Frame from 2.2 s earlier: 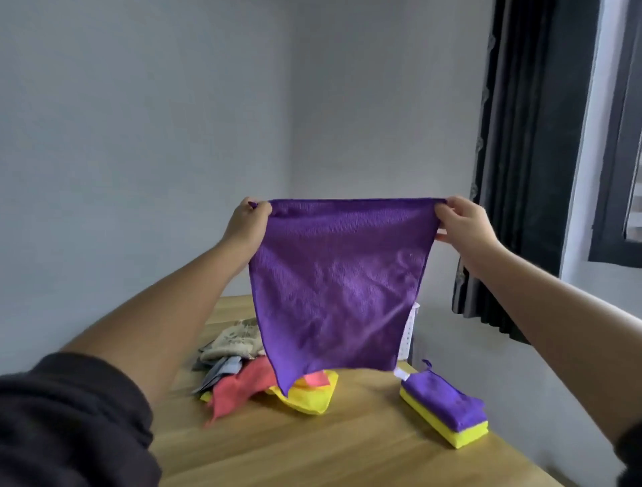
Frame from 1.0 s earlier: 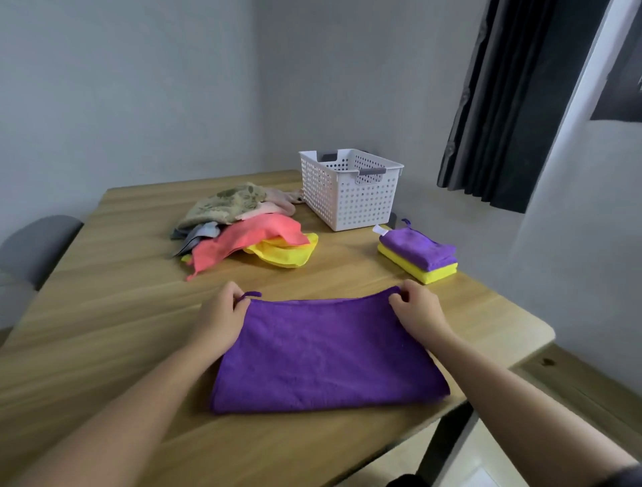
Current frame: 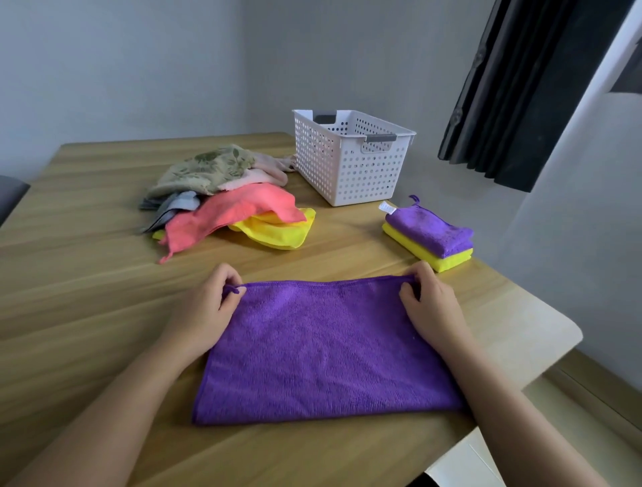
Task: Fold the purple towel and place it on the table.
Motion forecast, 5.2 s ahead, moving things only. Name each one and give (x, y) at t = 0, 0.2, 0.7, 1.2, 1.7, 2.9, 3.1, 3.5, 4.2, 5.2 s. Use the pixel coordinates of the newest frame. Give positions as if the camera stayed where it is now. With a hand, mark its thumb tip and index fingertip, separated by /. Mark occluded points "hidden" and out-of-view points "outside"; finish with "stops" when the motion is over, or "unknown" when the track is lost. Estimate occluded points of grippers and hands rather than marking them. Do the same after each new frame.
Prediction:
purple towel: (326, 347) (327, 343) (328, 344) (326, 345) (316, 326) (313, 332) (309, 330) (325, 372) (334, 403) (345, 336)
left hand: (240, 288)/(239, 290) (241, 282)/(234, 279) (242, 292)/(248, 277) (247, 286)/(233, 291) (233, 248)/(229, 259) (299, 300)/(298, 272) (294, 312)/(284, 277) (285, 332)/(254, 323) (304, 423)/(280, 364) (291, 293)/(290, 315)
right hand: (403, 285)/(406, 279) (409, 281)/(412, 280) (410, 279)/(413, 280) (408, 278)/(412, 279) (419, 277)/(419, 274) (313, 311)/(323, 276) (314, 315)/(320, 281) (336, 330)/(333, 284) outside/(353, 458) (404, 303)/(393, 316)

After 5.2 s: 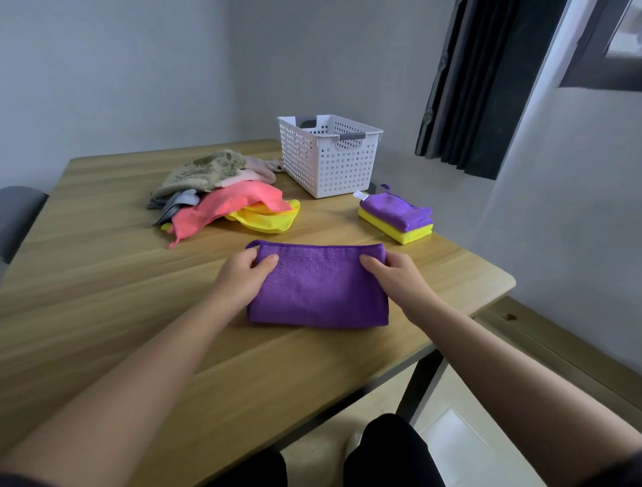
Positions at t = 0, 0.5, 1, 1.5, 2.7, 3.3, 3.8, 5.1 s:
purple towel: (318, 285) (320, 283) (325, 283) (322, 293) (329, 302) (324, 285) (346, 337) (347, 312)
left hand: (275, 255)/(275, 270) (279, 248)/(272, 250) (301, 259)/(300, 241) (304, 280)/(288, 261) (313, 276)/(300, 251) (321, 278)/(319, 252) (354, 417)/(347, 319) (310, 290)/(312, 288)
right hand: (363, 257)/(355, 268) (357, 253)/(366, 252) (357, 255)/(354, 239) (333, 281)/(344, 256) (337, 271)/(340, 247) (335, 281)/(329, 255) (391, 386)/(361, 334) (385, 274)/(367, 263)

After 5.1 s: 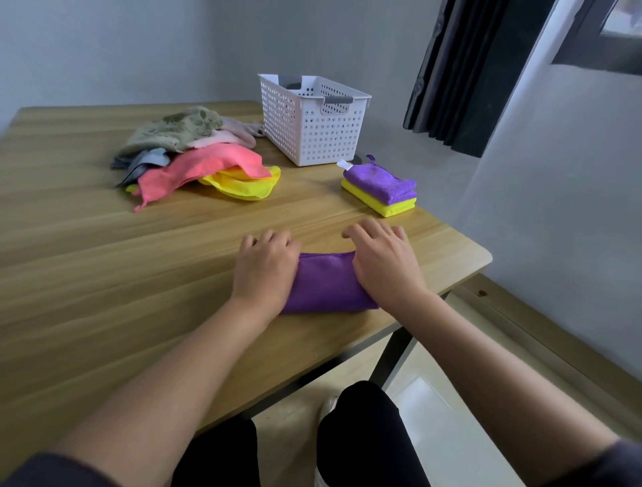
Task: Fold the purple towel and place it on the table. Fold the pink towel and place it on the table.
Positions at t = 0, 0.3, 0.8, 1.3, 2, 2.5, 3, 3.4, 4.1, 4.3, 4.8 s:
purple towel: (324, 283) (314, 285) (318, 253) (335, 202) (338, 197) (343, 201) stops
pink towel: (201, 165) (201, 165) (201, 165) (201, 165) (201, 165) (202, 162) (225, 168) (235, 181) (234, 177) (213, 179) (230, 170)
left hand: (287, 260)/(289, 258) (289, 252)/(290, 256) (256, 228)/(260, 218) (250, 230)/(250, 211) (238, 221)/(237, 209) (212, 190)/(207, 169) (227, 179)/(234, 164) (228, 182)/(227, 180) (224, 167)/(225, 172) (222, 120)/(226, 128) outside/(241, 7)
right hand: (365, 246)/(348, 234) (332, 284)/(318, 267) (312, 271)/(299, 245) (320, 210)/(318, 195) (301, 199)/(304, 173) (248, 198)/(252, 195) (250, 188)/(260, 168) (270, 192)/(258, 177) (241, 180)/(246, 165) (246, 144)/(244, 143) (266, 69)/(269, 80)

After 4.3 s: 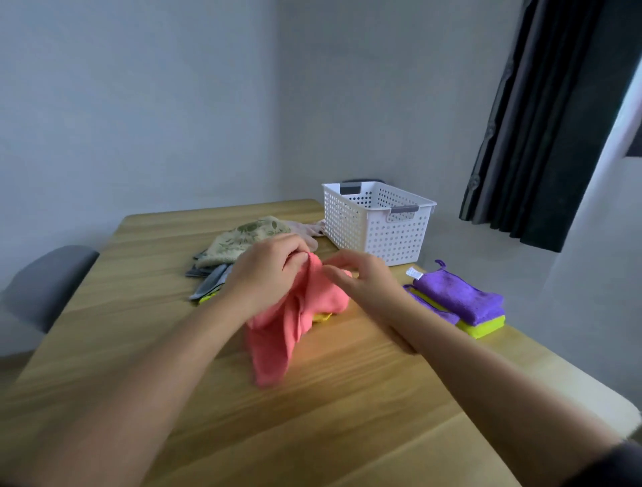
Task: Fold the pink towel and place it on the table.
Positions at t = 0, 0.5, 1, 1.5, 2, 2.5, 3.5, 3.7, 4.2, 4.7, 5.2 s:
pink towel: (291, 309) (324, 329) (346, 274) (330, 243) (303, 266) (313, 265) (318, 433) (314, 396) (308, 374) (308, 374) (310, 406)
left hand: (305, 251)/(307, 256) (354, 162)/(349, 172) (200, 64)/(221, 68) (151, 1)/(154, 55) (189, 91)/(187, 119) (179, 190)/(186, 216) (198, 384)/(209, 393) (215, 334)/(218, 351) (224, 322)/(223, 328) (288, 342)/(281, 315) (285, 371)/(266, 342)
right hand: (324, 269)/(321, 267) (364, 218)/(368, 229) (522, 122)/(468, 121) (510, 80)/(486, 97) (418, 127)/(404, 134) (442, 227)/(434, 235) (424, 366)/(412, 381) (401, 325)/(395, 346) (379, 311)/(382, 320) (322, 350)/(333, 327) (331, 376)/(331, 343)

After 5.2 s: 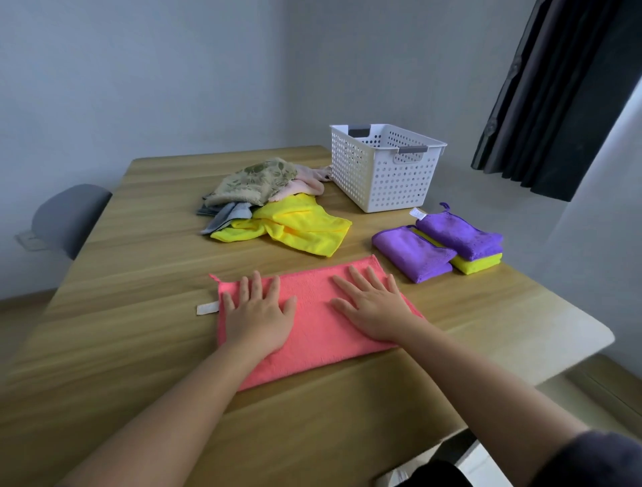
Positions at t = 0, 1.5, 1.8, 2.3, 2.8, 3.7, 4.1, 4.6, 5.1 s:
pink towel: (313, 321) (331, 363) (334, 354) (337, 359) (352, 394) (348, 340) (331, 317) stops
left hand: (292, 293)/(275, 270) (323, 310)/(321, 289) (322, 304)/(303, 276) (338, 422)/(333, 343) outside/(357, 394) (292, 323)/(294, 337) (279, 286)/(279, 301) (288, 293)/(280, 261) (326, 309)/(313, 280)
right hand: (333, 298)/(333, 273) (356, 296)/(360, 271) (343, 308)/(351, 276) (380, 412)/(359, 344) (433, 456)/(393, 416) (401, 306)/(394, 317) (369, 270)/(375, 291) (373, 269)/(374, 270) (333, 303)/(337, 275)

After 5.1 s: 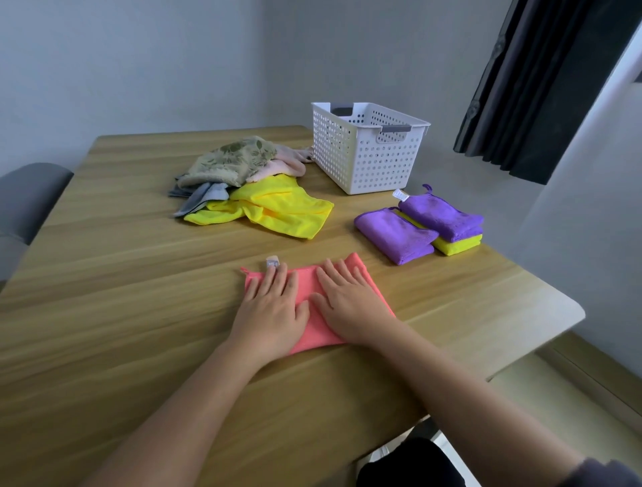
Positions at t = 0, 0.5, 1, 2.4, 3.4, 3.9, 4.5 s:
pink towel: (311, 305) (312, 307) (334, 348) (349, 351) (371, 362) (363, 345) (357, 345)
left hand: (307, 292)/(293, 263) (296, 302)/(276, 267) (296, 295)/(273, 296) (354, 384)/(334, 310) (318, 415)/(342, 353) (321, 307)/(297, 348) (314, 311)/(317, 281)
right hand: (314, 285)/(318, 258) (330, 295)/(346, 261) (339, 320)/(352, 282) (380, 407)/(360, 328) (414, 332)/(447, 375) (407, 305)/(420, 338) (408, 313)/(406, 297)

